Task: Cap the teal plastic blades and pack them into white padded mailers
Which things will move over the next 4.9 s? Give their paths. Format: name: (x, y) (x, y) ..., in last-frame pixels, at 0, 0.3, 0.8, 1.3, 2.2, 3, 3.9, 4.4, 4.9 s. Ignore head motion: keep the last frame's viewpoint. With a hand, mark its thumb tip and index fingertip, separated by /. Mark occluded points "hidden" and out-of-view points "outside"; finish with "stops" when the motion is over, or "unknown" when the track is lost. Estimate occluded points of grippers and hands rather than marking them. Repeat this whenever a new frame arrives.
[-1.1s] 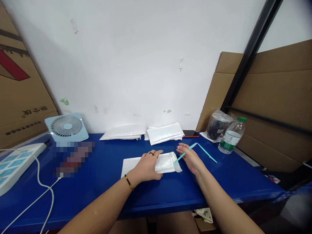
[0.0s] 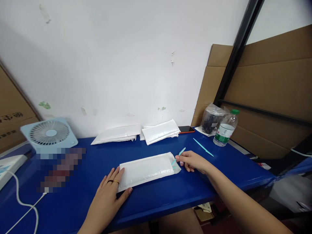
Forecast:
white padded mailer: (148, 171) (148, 171) (148, 171) (148, 171) (142, 172) (143, 157) (119, 132) (116, 130) (115, 131)
teal plastic blade: (178, 157) (177, 159) (174, 165) hidden hidden hidden hidden hidden hidden
left hand: (128, 188)/(124, 169) (128, 188)/(124, 168) (128, 188)/(124, 168) (128, 188)/(124, 168) (173, 199)/(168, 172) (119, 166)/(126, 161) (102, 131)/(100, 132) (130, 141)/(130, 131) (128, 137)/(131, 131)
right hand: (177, 157)/(180, 164) (186, 157)/(183, 152) (178, 163)/(174, 161) (172, 166)/(168, 163) (167, 172)/(165, 166) (160, 152)/(159, 151) (130, 128)/(130, 128) (174, 122)/(175, 122) (174, 117)/(175, 119)

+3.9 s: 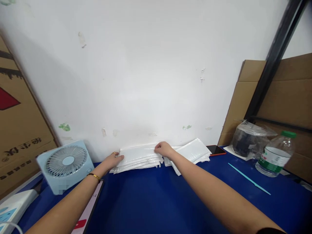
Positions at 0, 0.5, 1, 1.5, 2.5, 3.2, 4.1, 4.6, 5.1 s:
white padded mailer: (193, 152) (188, 155) (195, 151) (213, 165) (201, 189) (187, 165) (163, 180) (158, 176) (163, 178)
left hand: (123, 155)/(119, 154) (158, 169)/(157, 155) (155, 163)/(156, 154) (198, 185)/(180, 152) (190, 208)/(191, 181) (206, 172)/(205, 167) (173, 184)/(175, 173) (170, 174)/(171, 170) (167, 179)/(172, 169)
right hand: (154, 151)/(154, 151) (205, 143)/(204, 142) (207, 138)/(207, 140) (231, 157)/(229, 158) (231, 202)/(240, 207) (205, 171)/(201, 171) (209, 178)/(212, 186) stops

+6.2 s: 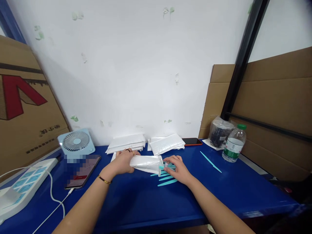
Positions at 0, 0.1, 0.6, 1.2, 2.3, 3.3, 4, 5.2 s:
white padded mailer: (139, 162) (138, 164) (133, 167) (124, 163) stops
left hand: (130, 170)/(139, 157) (130, 171)/(138, 158) (120, 173)/(131, 157) (162, 189)/(161, 163) (157, 167)/(156, 167) (163, 170)/(162, 169) (163, 174)/(160, 174) (161, 173)/(158, 172)
right hand: (167, 167)/(165, 162) (167, 167)/(166, 166) (170, 166)/(168, 163) (176, 188)/(168, 167) (173, 164)/(173, 164) (179, 170)/(180, 168) (177, 175)/(178, 171) (175, 174)/(175, 172)

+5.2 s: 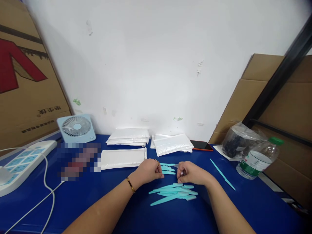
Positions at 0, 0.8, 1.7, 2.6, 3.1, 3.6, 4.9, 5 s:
bunch of teal plastic blades: (174, 192) (174, 192) (174, 192) (167, 172) (162, 181) stops
teal plastic blade: (167, 199) (167, 199) (167, 199) (167, 199) (167, 199) (167, 199) (168, 177) hidden
left hand: (163, 178)/(160, 175) (160, 173)/(158, 171) (165, 183)/(161, 178) (164, 181)/(165, 166) (169, 194)/(167, 189) (157, 176)/(157, 177) (160, 178)/(159, 177) (162, 180)/(160, 176)
right hand: (179, 181)/(180, 179) (179, 173)/(181, 173) (184, 180)/(184, 178) (178, 173)/(171, 167) (190, 185)/(188, 181) (190, 185)/(189, 183) (186, 185)/(186, 181) (187, 183)/(189, 179)

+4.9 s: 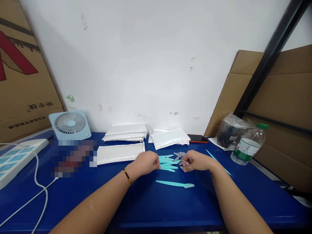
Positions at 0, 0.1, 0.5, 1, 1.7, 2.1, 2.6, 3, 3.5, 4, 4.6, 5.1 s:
teal plastic blade: (175, 184) (175, 184) (173, 182) (165, 180) stops
left hand: (159, 168)/(158, 168) (162, 169)/(159, 166) (164, 183)/(162, 182) (162, 159)/(157, 162) (155, 153)/(158, 155) (157, 159)/(157, 159) (158, 158)/(157, 159) (161, 155)/(161, 157) (160, 163)/(159, 163) (161, 159)/(159, 160) (162, 156)/(160, 154) (157, 164)/(158, 166)
right hand: (184, 172)/(185, 170) (186, 170)/(187, 167) (189, 187)/(186, 181) (178, 154)/(178, 154) (171, 154)/(169, 156) (178, 158)/(177, 158) (175, 160)/(175, 160) (173, 157)/(173, 158) (185, 152)/(184, 153) (179, 156)/(180, 155) (176, 155)/(175, 155) (182, 157)/(183, 157)

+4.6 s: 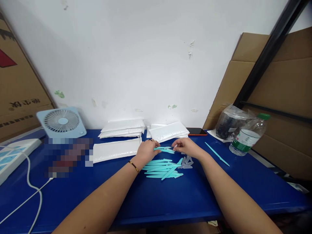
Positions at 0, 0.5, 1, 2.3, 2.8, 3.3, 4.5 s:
teal plastic blade: hidden hidden hidden (170, 154) (165, 144) (165, 144) hidden
clear plastic blade cap: hidden hidden hidden (180, 144) (179, 135) (171, 139) hidden
left hand: (160, 151)/(159, 149) (156, 159)/(157, 161) (159, 156)/(158, 157) (165, 157)/(164, 158) (162, 147)/(160, 149) (162, 147)/(160, 148) (159, 155)/(157, 159)
right hand: (175, 150)/(174, 149) (181, 151)/(182, 151) (178, 155)/(177, 154) (182, 147)/(180, 145) (180, 133)/(180, 131) (173, 139)/(172, 138) (185, 157)/(185, 157)

